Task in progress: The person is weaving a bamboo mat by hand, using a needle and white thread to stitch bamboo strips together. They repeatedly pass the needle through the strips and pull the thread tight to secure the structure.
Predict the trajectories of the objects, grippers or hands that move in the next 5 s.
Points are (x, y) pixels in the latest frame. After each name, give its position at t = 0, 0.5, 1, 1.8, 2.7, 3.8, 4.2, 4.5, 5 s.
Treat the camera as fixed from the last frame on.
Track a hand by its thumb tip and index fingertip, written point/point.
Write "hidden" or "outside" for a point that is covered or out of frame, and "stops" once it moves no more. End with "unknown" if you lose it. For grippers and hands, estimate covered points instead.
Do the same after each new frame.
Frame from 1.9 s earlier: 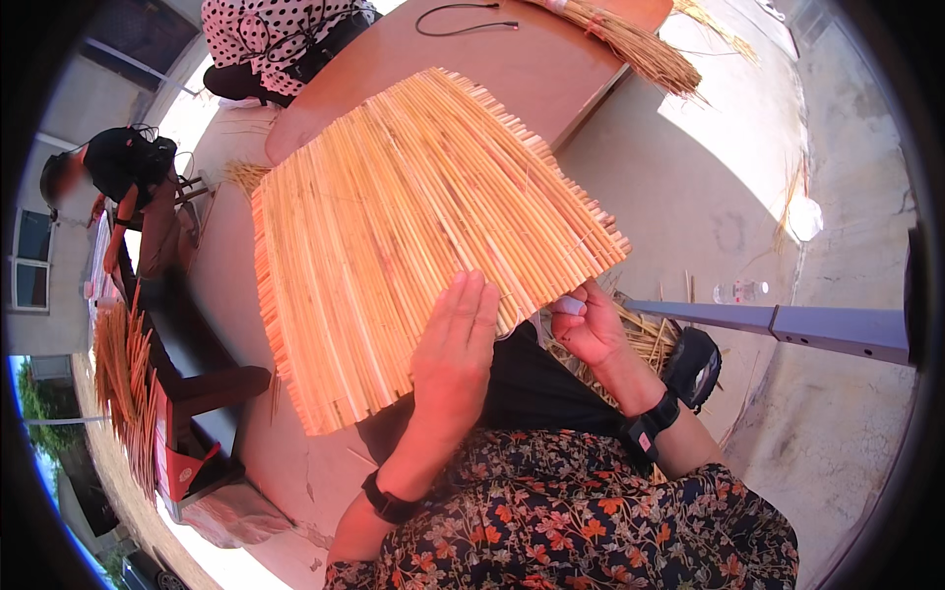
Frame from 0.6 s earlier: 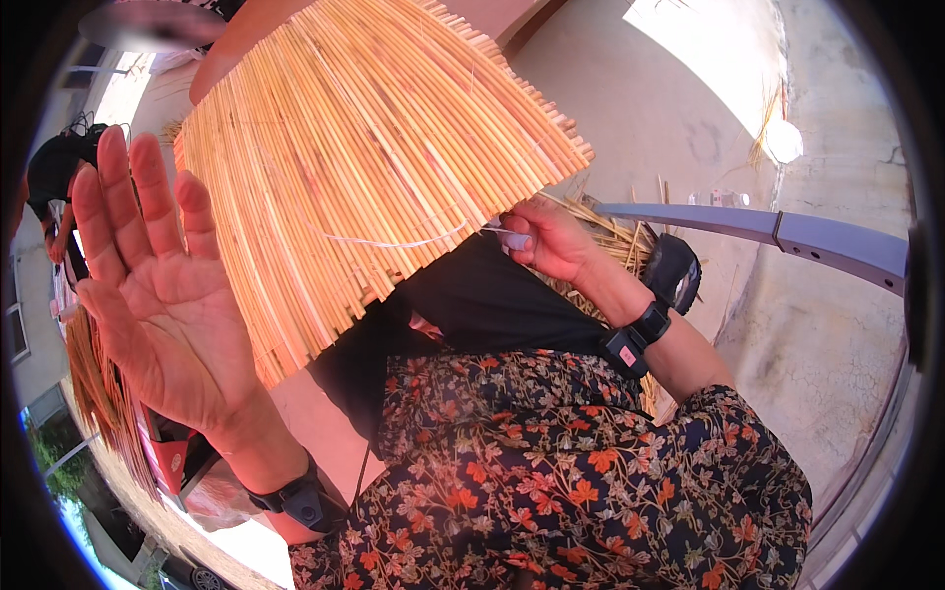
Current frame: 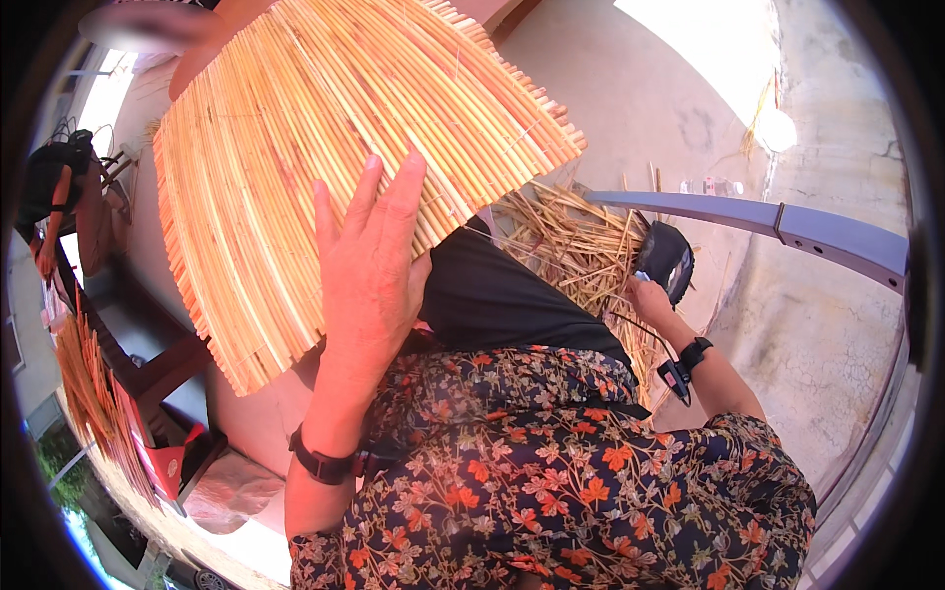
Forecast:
bamboo strip mat: (347, 162) (348, 162) (347, 163) (344, 139) hidden hidden hidden hidden hidden
needle with white thread: (463, 221) (498, 214) (509, 212) (524, 209) hidden hidden hidden hidden hidden
left hand: (410, 252)/(420, 157) (412, 251)/(426, 163) (396, 237)/(433, 173) (382, 229)/(409, 167) unknown
right hand: (623, 287)/(628, 286) (478, 193)/(460, 197) (496, 163)/(483, 151) (544, 188)/(540, 197) unknown

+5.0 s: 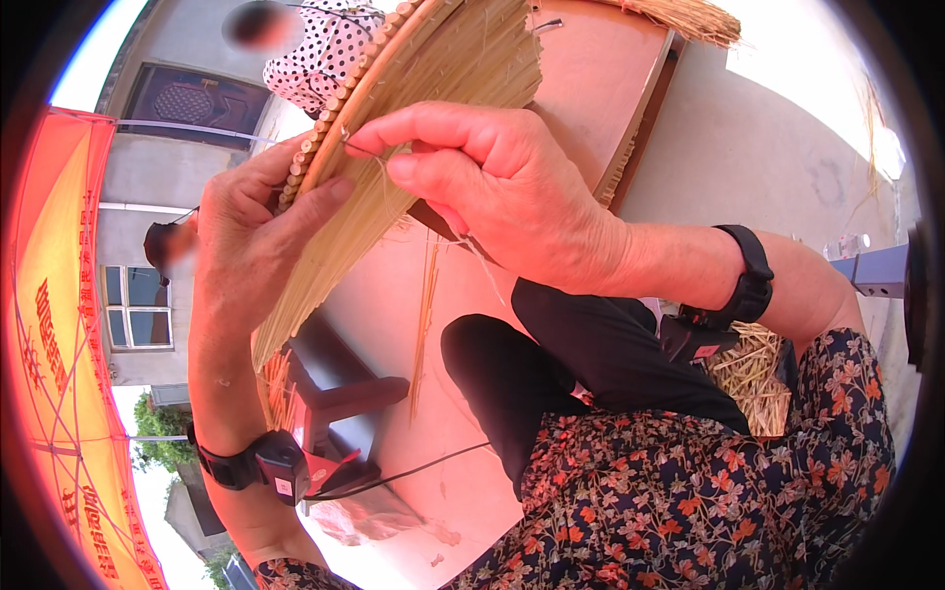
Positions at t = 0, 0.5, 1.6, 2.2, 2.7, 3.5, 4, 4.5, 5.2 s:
bamboo strip mat: (399, 100) (499, 221) (542, 288) (543, 289) (539, 288) (542, 282) (536, 273) (516, 269) (506, 274)
needle with white thread: (362, 150) (544, 327) (602, 383) (608, 380) (607, 386) (611, 368) (607, 354) (604, 340) (541, 296)
left hand: (347, 178)/(351, 139) (488, 322)/(501, 256) (535, 381)/(554, 327) (543, 374)/(562, 320) (560, 368)/(564, 331) (561, 359)/(569, 322) (578, 351)/(578, 312) (594, 346)/(590, 327) (547, 305)/(544, 297)
right hand: (400, 172)/(364, 162) (564, 323)/(539, 313) (605, 373)/(594, 375) (614, 355)/(608, 365) (612, 357)/(614, 371) (613, 343)/(605, 334) (621, 326)/(597, 329) (647, 345)/(623, 336) (610, 333)/(607, 316)

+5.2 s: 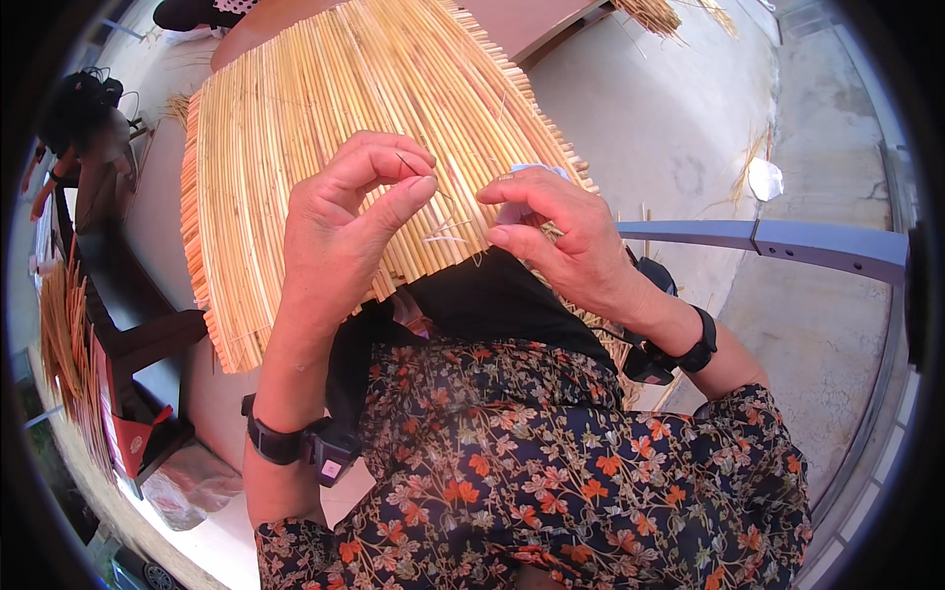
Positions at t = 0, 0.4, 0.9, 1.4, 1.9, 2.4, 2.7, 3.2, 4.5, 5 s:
bamboo strip mat: (362, 155) (360, 146) (360, 146) (360, 146) (352, 171) (353, 175) (351, 177) (350, 178) (314, 123) (293, 132)
needle with white thread: (421, 174) (358, 107) (412, 78) (471, 136) (477, 230) (474, 233) (473, 235) (470, 236) (274, 42) outside
left hand: (427, 186)/(424, 176) (414, 170)/(412, 150) (421, 134)/(424, 156) (209, 199)/(201, 201) (485, 263)/(498, 259) (480, 240)/(492, 241) (481, 243)/(492, 244) (478, 244)/(492, 245) (198, 196)/(175, 119) (137, 202)/(124, 109)
right hand: (493, 237)/(492, 217) (409, 122)/(412, 139) outside (504, 144)/(504, 140) (510, 226)/(503, 225) (509, 229)/(525, 234) (508, 233)/(524, 237) (509, 244)/(520, 236) outside/(274, 47) outside

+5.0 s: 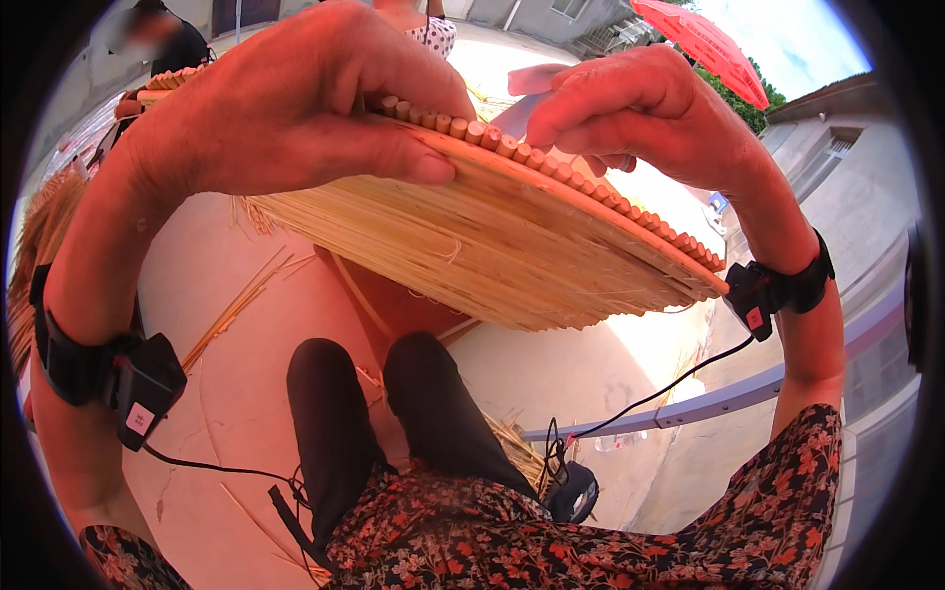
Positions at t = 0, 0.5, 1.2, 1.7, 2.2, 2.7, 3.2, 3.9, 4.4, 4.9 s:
bamboo strip mat: (465, 229) (463, 241) (465, 220) (468, 225) (465, 233) (462, 237) (463, 231) (458, 244) stops
needle with white thread: (523, 142) hidden hidden hidden (531, 153) hidden hidden (512, 161) (469, 207) (475, 208)
left hand: (425, 181)/(447, 135) (425, 205)/(448, 156) (419, 158)/(441, 119) (426, 177)/(449, 132) (423, 189)/(443, 146) (423, 193)/(459, 147) (415, 184)/(451, 133) (403, 219)/(435, 161) (422, 214)/(450, 160) (430, 212)/(455, 161)
right hand: (569, 138)/(535, 139) (542, 160)/(515, 157) (552, 135)/(527, 120) (555, 142)/(532, 133) (551, 148)/(538, 152) (547, 151)/(534, 153) (540, 141)/(520, 141) (533, 196)/(504, 152) (541, 225)/(507, 98) (552, 226)/(514, 71)

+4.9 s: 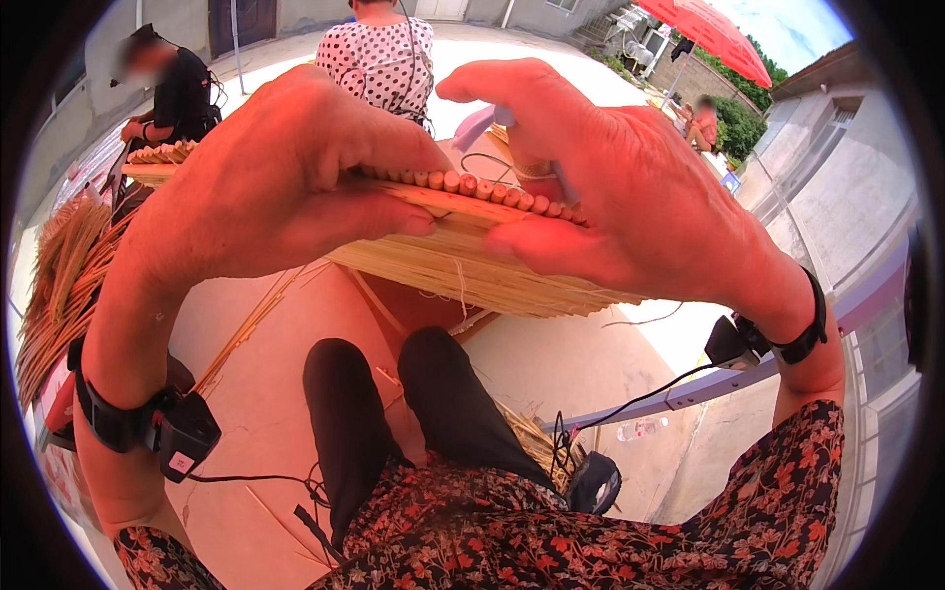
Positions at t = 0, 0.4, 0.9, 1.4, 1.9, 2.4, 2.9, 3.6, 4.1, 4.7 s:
bamboo strip mat: (443, 248) (438, 247) (451, 256) (460, 302) (460, 309) (473, 312) (470, 308) (488, 288) (457, 321) (454, 326)
needle with white thread: (440, 218) (419, 220) (404, 239) (455, 348) (453, 367) (464, 366) (456, 364) (483, 375) (504, 395) (505, 439)
left hand: (403, 225)/(422, 178) (397, 207)/(423, 166) (418, 282)/(433, 249) (443, 368)/(461, 340) (463, 383)/(479, 352) (467, 379)/(478, 352) (447, 379)/(475, 355) (444, 344)/(476, 314) (443, 394)/(475, 358) (449, 411)/(475, 361)
right hand: (518, 227)/(460, 90) (513, 211)/(431, 109) (543, 330)/(536, 314) (476, 373)/(470, 354) (461, 410)/(458, 384) (471, 400)/(473, 356) (468, 392)/(466, 361) (491, 389)/(495, 387) (548, 376)/(540, 370) (553, 437)/(551, 441)

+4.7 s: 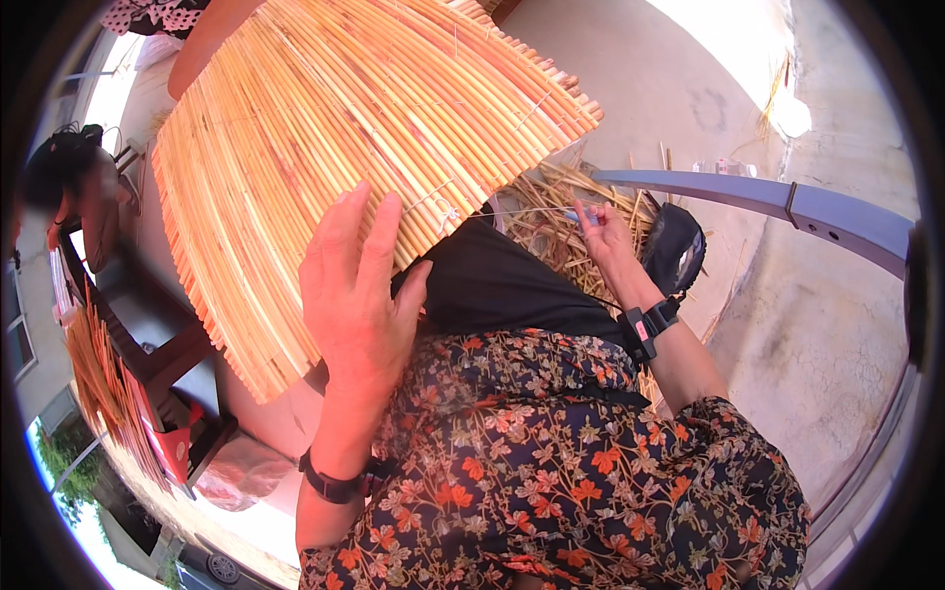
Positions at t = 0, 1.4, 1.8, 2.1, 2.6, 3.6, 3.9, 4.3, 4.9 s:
bamboo strip mat: (347, 155) (342, 154) (286, 104) (192, 48) hidden hidden (157, 3) (297, 111) (312, 160)
needle with white thread: (546, 211) (491, 219) (519, 132) (312, 243) hidden hidden (53, 169) (406, 344) hidden
left hand: (409, 271)/(396, 199) (381, 238)/(401, 184) (278, 225)/(281, 138) (133, 234)/(105, 98) unknown
right hand: (607, 198)/(605, 203) (528, 184)/(519, 182) (527, 148)/(522, 152) (322, 130)/(324, 127) unknown

